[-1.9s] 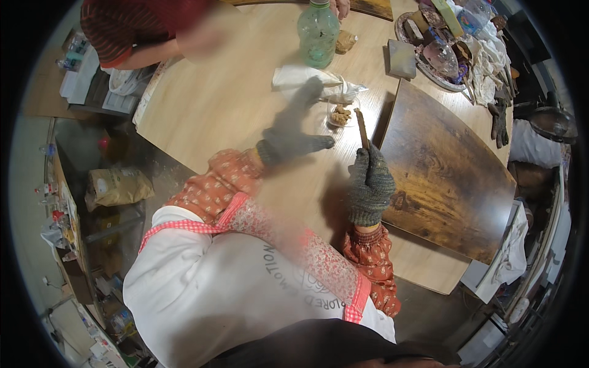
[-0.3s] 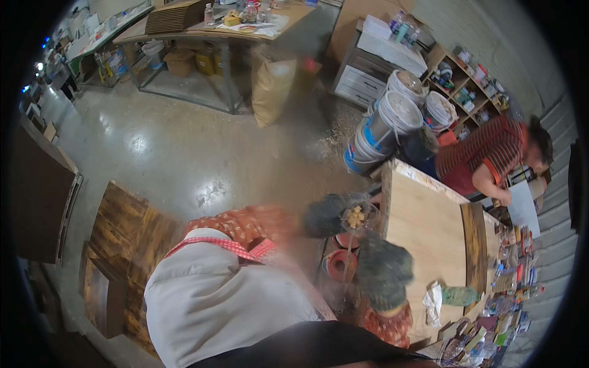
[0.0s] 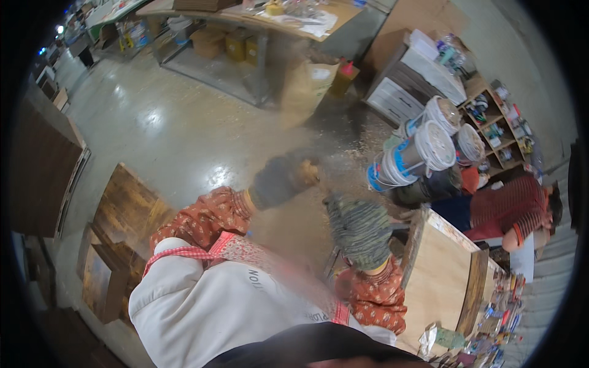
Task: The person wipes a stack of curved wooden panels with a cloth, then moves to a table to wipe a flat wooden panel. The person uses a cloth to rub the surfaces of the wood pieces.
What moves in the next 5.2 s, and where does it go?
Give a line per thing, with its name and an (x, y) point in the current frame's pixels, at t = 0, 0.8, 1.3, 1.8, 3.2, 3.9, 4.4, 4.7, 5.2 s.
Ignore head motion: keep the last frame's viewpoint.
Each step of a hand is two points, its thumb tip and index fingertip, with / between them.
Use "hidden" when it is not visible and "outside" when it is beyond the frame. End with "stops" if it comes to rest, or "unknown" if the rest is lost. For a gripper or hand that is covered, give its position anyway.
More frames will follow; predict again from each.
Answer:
clear plastic cup of tan putty: (306, 172) (258, 48) (256, 23) (270, 10) outside (279, 2) (284, 1) (285, 5) (284, 11)
flat wooden stirring stick: (324, 189) hidden hidden (282, 1) outside outside (306, 4) (303, 9) (301, 10)
large clear plastic jug with blue cap and white handle: hidden (302, 3) (302, 3) (302, 3) outside (298, 1) stops
left hand: (311, 182)/(309, 156) (263, 53)/(257, 39) (258, 27)/(258, 19) (271, 15)/(273, 5) outside/(282, 0) (281, 2)/(282, 1) (286, 3)/outside (284, 6)/(287, 2) (280, 12)/(283, 8)
right hand: (346, 207)/(349, 203) (284, 55)/(278, 49) (282, 26)/(282, 24) outside/(292, 1) outside outside (310, 4)/(312, 4) (306, 10)/(307, 10) (304, 12)/(305, 10)

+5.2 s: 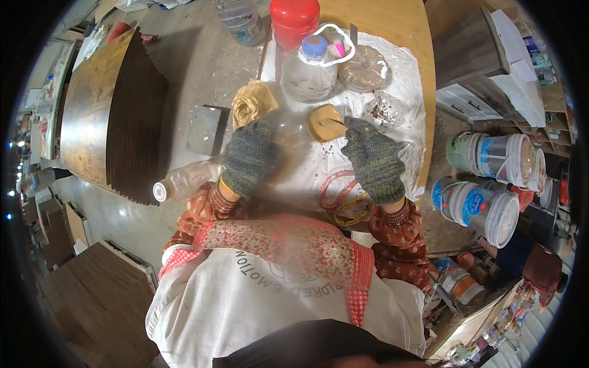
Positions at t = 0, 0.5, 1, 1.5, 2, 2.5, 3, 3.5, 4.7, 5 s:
clear plastic cup of tan putty: (289, 132) (289, 136) (287, 143) (279, 147) (282, 153) (283, 160) (277, 159) (275, 160) (284, 165) (281, 167)
flat wooden stirring stick: (337, 122) (339, 131) (304, 148) (296, 145) (290, 156) (303, 157) (298, 155) (291, 161) (298, 169) (297, 170)
left hand: (280, 142)/(279, 116) (273, 146)/(277, 116) (295, 157)/(291, 123) (289, 161)/(283, 125) (295, 168)/(287, 133) (296, 172)/(292, 140) (294, 173)/(286, 136) (294, 172)/(284, 134) (301, 189)/(293, 147) (301, 183)/(290, 146)
right hand: (351, 139)/(349, 123) (365, 137)/(355, 127) (330, 170)/(323, 149) (315, 201)/(302, 166) (325, 194)/(300, 164) (333, 187)/(313, 162) (318, 194)/(306, 169) (313, 191)/(295, 166) (323, 193)/(308, 174) (321, 191)/(307, 175)

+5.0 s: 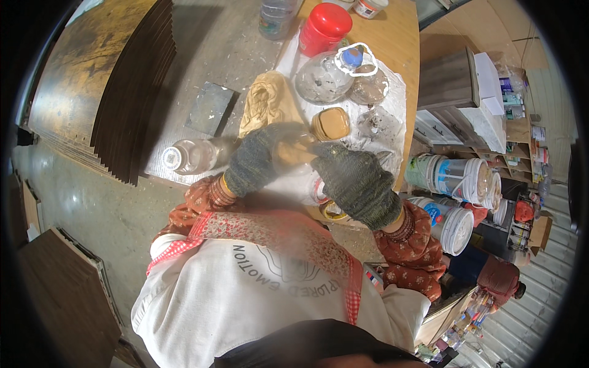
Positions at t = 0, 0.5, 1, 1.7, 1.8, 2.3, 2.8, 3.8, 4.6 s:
flat wooden stirring stick: (306, 154) (305, 145) (305, 148) (305, 158) (304, 157) (305, 141) (304, 142) (308, 154) (304, 154)
right hand: (326, 175)/(315, 159) (324, 191)/(308, 162) (328, 194)/(308, 166) (325, 178)/(313, 159) (326, 178)/(314, 159) (317, 183)/(306, 166) (326, 186)/(313, 157) (323, 174)/(311, 156) (324, 161)/(312, 148)

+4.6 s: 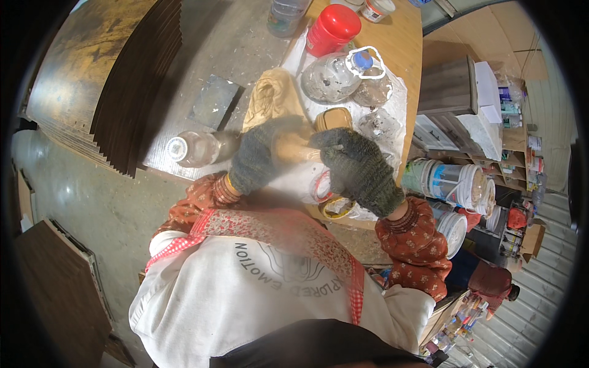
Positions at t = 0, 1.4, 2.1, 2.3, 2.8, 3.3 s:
flat wooden stirring stick: (308, 153) (316, 156) (316, 145) (319, 140) (314, 147) (316, 159)
left hand: (308, 154)/(309, 128) (314, 166)/(312, 124) (308, 158)/(314, 129) (307, 164)/(310, 129) stops
right hand: (328, 160)/(316, 147) (325, 184)/(316, 164) (337, 184)/(322, 154) (341, 178)/(324, 153) (341, 182)/(318, 159) (359, 193)/(332, 168)

